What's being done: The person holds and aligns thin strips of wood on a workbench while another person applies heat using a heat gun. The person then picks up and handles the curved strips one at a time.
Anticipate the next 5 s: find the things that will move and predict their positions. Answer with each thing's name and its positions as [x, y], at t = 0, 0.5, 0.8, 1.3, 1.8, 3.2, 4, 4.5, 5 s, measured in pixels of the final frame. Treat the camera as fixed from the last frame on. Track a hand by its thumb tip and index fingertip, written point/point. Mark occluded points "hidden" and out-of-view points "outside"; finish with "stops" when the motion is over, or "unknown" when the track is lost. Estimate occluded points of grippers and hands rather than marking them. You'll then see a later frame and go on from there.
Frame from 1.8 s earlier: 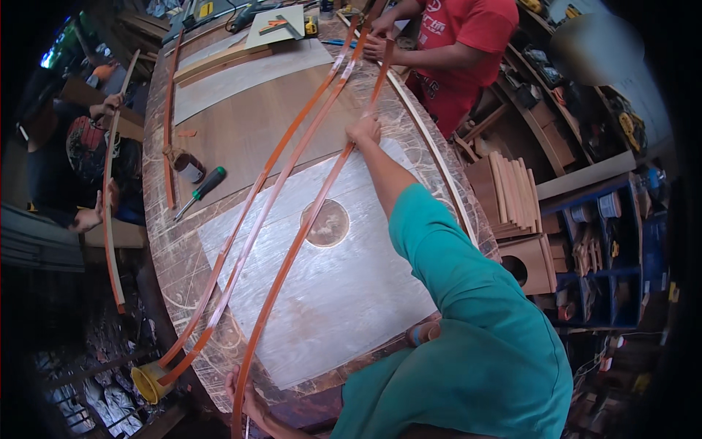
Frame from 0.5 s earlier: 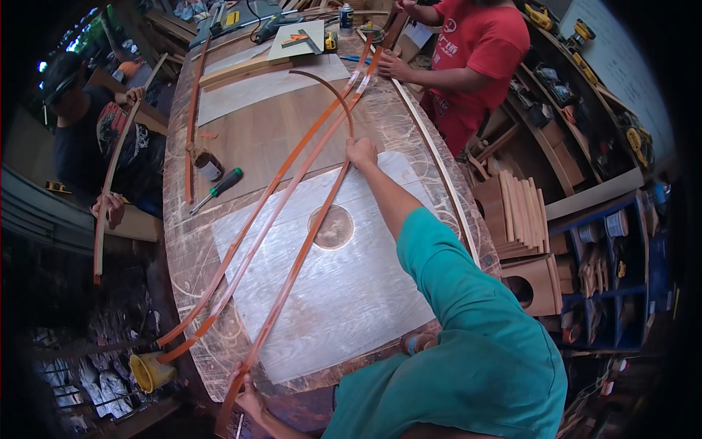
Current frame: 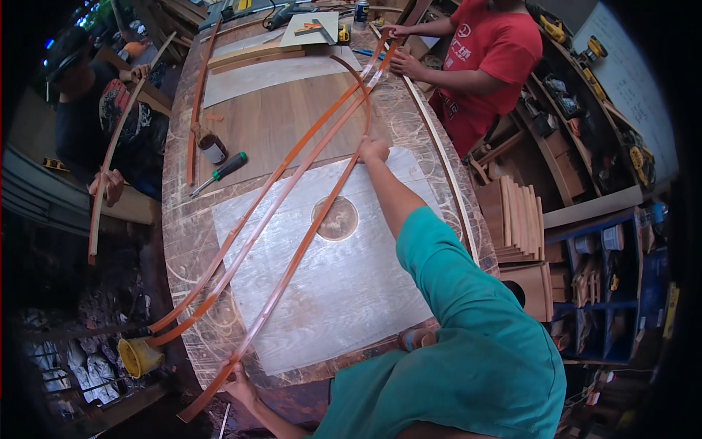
long thin flexible reddish-brown wood strip: [324, 212] [321, 211] [322, 204] [329, 217] [332, 212] [326, 216] [324, 218] [323, 218] [295, 212]
left hand: [237, 361]/[228, 358] [242, 352]/[231, 350] [241, 355]/[232, 351] [239, 353]/[229, 348] [228, 356]/[218, 351] [243, 367]/[230, 362] [249, 360]/[238, 356] [254, 356]/[244, 353] [184, 367]/[166, 354]
right hand: [362, 136]/[363, 142] [361, 140]/[370, 139] [361, 140]/[381, 136] [360, 144]/[370, 142] [362, 139]/[365, 141] [365, 153]/[371, 152] [360, 150]/[371, 151] [360, 153]/[370, 149] [356, 138]/[373, 133]

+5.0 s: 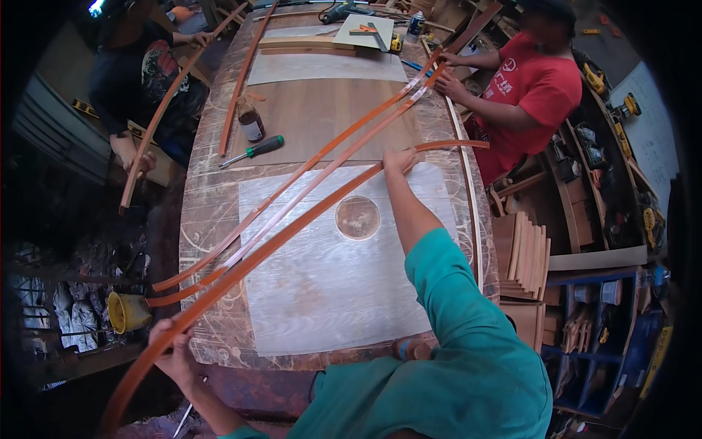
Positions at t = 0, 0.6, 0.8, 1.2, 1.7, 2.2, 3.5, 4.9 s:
long thin flexible reddish-brown wood strip: [324, 205] [263, 166] [263, 167] [276, 168] [280, 169] [297, 157] [277, 162] [289, 153]
left hand: [184, 333]/[168, 317] [104, 271]/[99, 262] [127, 258]/[121, 250] [158, 254]/[154, 246] [164, 259]/[162, 251] [160, 264]/[158, 255] [162, 260]/[154, 250] [183, 250]/[182, 227]
right hand: [391, 147]/[407, 146] [348, 108]/[357, 99] [344, 113]/[349, 107] [339, 125]/[343, 122] [341, 128]/[344, 124] [362, 126]/[372, 120] [342, 119]/[345, 113] [349, 104]/[363, 97]

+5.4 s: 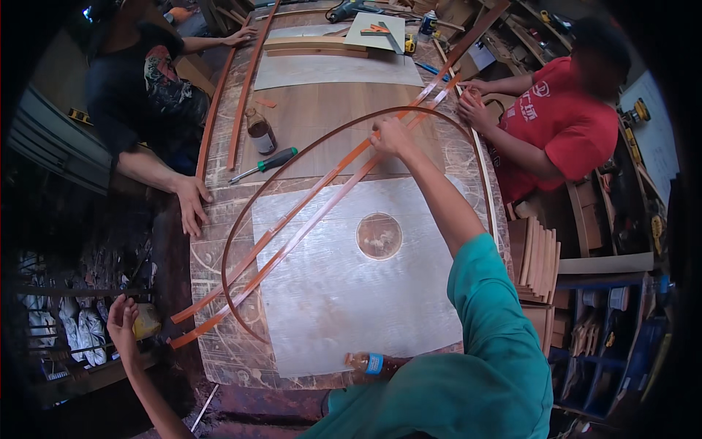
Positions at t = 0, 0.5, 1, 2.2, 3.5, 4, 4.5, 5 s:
long thin flexible reddish-brown wood strip: [280, 170] [300, 156] [312, 144] [292, 170] [343, 143] stops
plastic bottle with blue label: [378, 364] [378, 364] [378, 364] [378, 364] [374, 361] [420, 366] [430, 356] [469, 327]
left hand: [127, 303]/[124, 292] [217, 251]/[212, 248] [227, 245]/[233, 251] [222, 220]/[222, 219] [288, 317]/[282, 301] [313, 372]/[307, 359] [379, 401]/[381, 393] [340, 430]/[338, 422]
right hand: [372, 133]/[378, 124] [442, 161]/[449, 160] [459, 134]/[464, 136] [409, 31]/[428, 11] [385, 374]/[395, 342] [406, 378]/[421, 355] [423, 362]/[438, 346] [457, 338]/[478, 325]

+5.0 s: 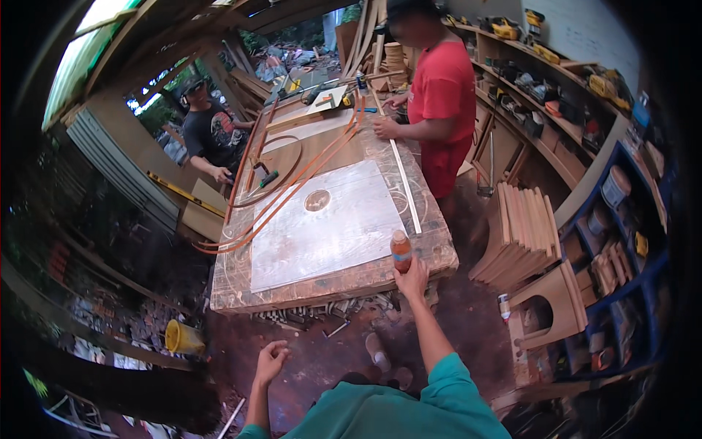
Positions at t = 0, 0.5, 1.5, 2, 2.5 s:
plastic bottle with blue label: [401, 252] [335, 281] [294, 244] [307, 273] [318, 254]
left hand: [285, 347]/[286, 340] [303, 322]/[291, 306] [303, 248]/[296, 243] [322, 274]/[313, 262] [317, 259]/[311, 243]
right hand: [396, 268]/[411, 250] [334, 289]/[347, 274] [468, 224]/[480, 229] [461, 230]/[466, 243] [460, 232]/[464, 244]

